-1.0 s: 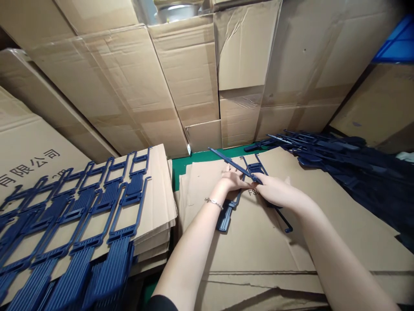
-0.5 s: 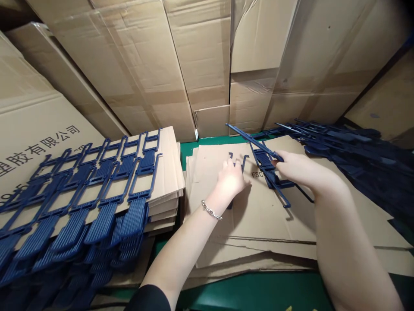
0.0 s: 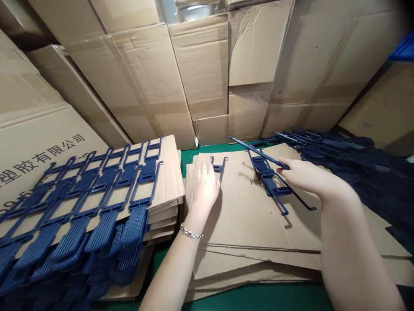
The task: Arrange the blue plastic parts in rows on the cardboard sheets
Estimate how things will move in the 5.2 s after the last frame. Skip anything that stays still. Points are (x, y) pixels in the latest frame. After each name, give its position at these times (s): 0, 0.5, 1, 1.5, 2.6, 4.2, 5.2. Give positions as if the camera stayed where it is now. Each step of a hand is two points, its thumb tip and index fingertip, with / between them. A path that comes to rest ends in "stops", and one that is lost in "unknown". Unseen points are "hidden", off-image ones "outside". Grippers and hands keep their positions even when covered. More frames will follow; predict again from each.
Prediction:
blue plastic frame with ribbed tab: (217, 173) (204, 171) stops
blue plastic frame with ribbed tab: (261, 154) (248, 165) (236, 186) (235, 173) (225, 171) stops
blue plastic frame with ribbed tab: (282, 190) (282, 190) (282, 190) (282, 190) (282, 190) hidden (308, 186)
left hand: (217, 180)/(214, 169) (219, 190)/(216, 181) (222, 204)/(215, 189) (221, 203)/(215, 190) (207, 204)/(215, 190) (204, 204)/(217, 191) (211, 200)/(216, 191)
right hand: (278, 170)/(274, 166) (257, 180)/(254, 161) (240, 197)/(239, 177) (244, 196)/(238, 185) (218, 206)/(223, 189) unknown

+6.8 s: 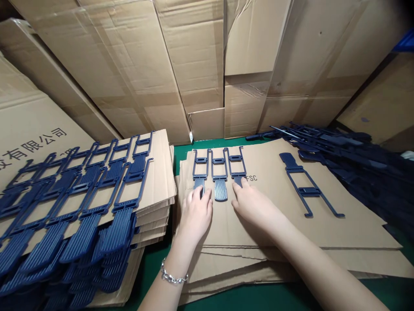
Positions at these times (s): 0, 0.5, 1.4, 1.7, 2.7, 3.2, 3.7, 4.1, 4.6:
blue plastic frame with ribbed tab: (305, 185) (304, 183) (287, 188) (288, 202) (304, 209) (311, 197) (305, 139) (279, 154) (262, 161)
left hand: (209, 199)/(211, 189) (209, 199)/(211, 190) (209, 199)/(200, 180) (209, 199)/(200, 180) (210, 199)/(207, 185) (210, 198)/(207, 184) unknown
right hand: (235, 198)/(234, 182) (290, 172)/(296, 163) (288, 174)/(282, 162) (283, 175)/(281, 163) (287, 166)/(285, 158) (309, 148)/(308, 137) (318, 133)/(319, 130) (289, 168)/(291, 160) (268, 187)/(269, 183)

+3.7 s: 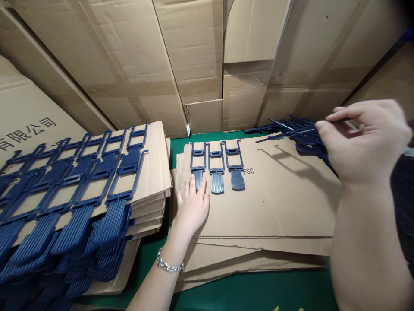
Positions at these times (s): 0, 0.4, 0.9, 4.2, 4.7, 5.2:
blue plastic frame with ribbed tab: (304, 131) (277, 147) (260, 155) (251, 157) stops
blue plastic frame with ribbed tab: hidden hidden hidden (327, 87) (412, 49) outside
blue plastic frame with ribbed tab: hidden hidden hidden (316, 112) (364, 93) (347, 125)
blue plastic frame with ribbed tab: hidden hidden hidden hidden (335, 123) (316, 138)
right hand: (317, 124)/(318, 122) (286, 161)/(289, 154) (264, 180)/(265, 177) (331, 104)/(336, 98) (383, 89)/(397, 80) (400, 90)/(393, 70)

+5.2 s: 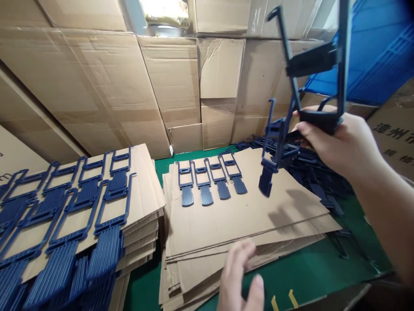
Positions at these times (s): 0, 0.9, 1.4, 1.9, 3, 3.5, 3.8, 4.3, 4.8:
blue plastic frame with ribbed tab: (317, 78) (258, 159) (278, 166) (264, 164) (255, 169) (246, 168) stops
blue plastic frame with ribbed tab: (285, 143) (213, 222) (230, 220) (197, 217) (192, 220) stops
blue plastic frame with ribbed tab: (272, 151) (274, 237) (250, 222) (207, 214) (204, 218) stops
blue plastic frame with ribbed tab: hidden hidden hidden hidden hidden hidden (276, 155) (293, 143) (308, 147)
left hand: (250, 271)/(248, 242) (248, 239)/(226, 218) (271, 258)/(238, 226) (228, 229)/(222, 220) (221, 233)/(213, 220) (222, 234)/(216, 224) (223, 236)/(216, 225) (222, 235)/(208, 217) (221, 236)/(208, 217)
right hand: (299, 125)/(295, 115) (273, 209)/(263, 196) (272, 204)/(254, 187) (273, 165)/(257, 170) (259, 188)/(259, 179) (255, 180)/(254, 175) (285, 164)/(278, 155) (295, 143)/(301, 141) (315, 148)/(312, 141)

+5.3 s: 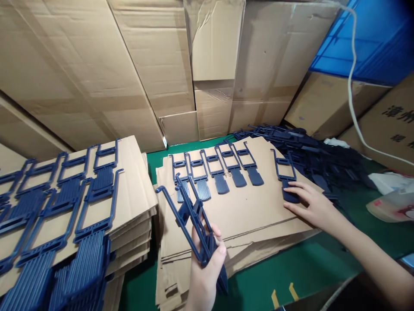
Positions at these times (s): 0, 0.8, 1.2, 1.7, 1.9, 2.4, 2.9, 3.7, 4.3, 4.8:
blue plastic frame with ribbed tab: (186, 225) (206, 230) (200, 219) (178, 214) (178, 218) (188, 211) (170, 221) (182, 219) (182, 217) (182, 212)
blue plastic frame with ribbed tab: (200, 220) (213, 224) (209, 213) (203, 208) (206, 204) (290, 175) (303, 178) (285, 182) (282, 184) (276, 190)
blue plastic frame with ribbed tab: (285, 171) (265, 153) (265, 155) stops
left hand: (219, 241)/(207, 219) (230, 257)/(221, 235) (224, 246)/(226, 232) (206, 231)/(198, 220) (205, 231)/(199, 213) (180, 218)/(205, 209) (185, 236)/(165, 210) (194, 240)/(180, 220) (192, 232)/(185, 213) (190, 224)/(183, 208)
right hand: (286, 203)/(285, 192) (273, 172)/(268, 165) (275, 181)/(269, 170) (216, 257)/(207, 243) (220, 247)/(214, 237) (277, 216)/(273, 209) (288, 221)/(284, 215) (283, 220)/(278, 215) (281, 224)/(277, 219) (282, 231)/(281, 229)

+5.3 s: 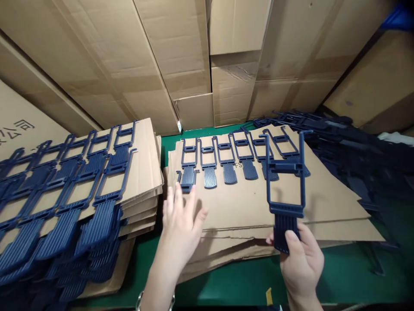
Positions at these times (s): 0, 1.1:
blue plastic frame with ribbed tab: (185, 192) (181, 202)
blue plastic frame with ribbed tab: (285, 186) (227, 195)
left hand: (205, 208)/(194, 187) (196, 250)/(198, 221)
right hand: (287, 230)/(282, 222) (246, 241)/(238, 229)

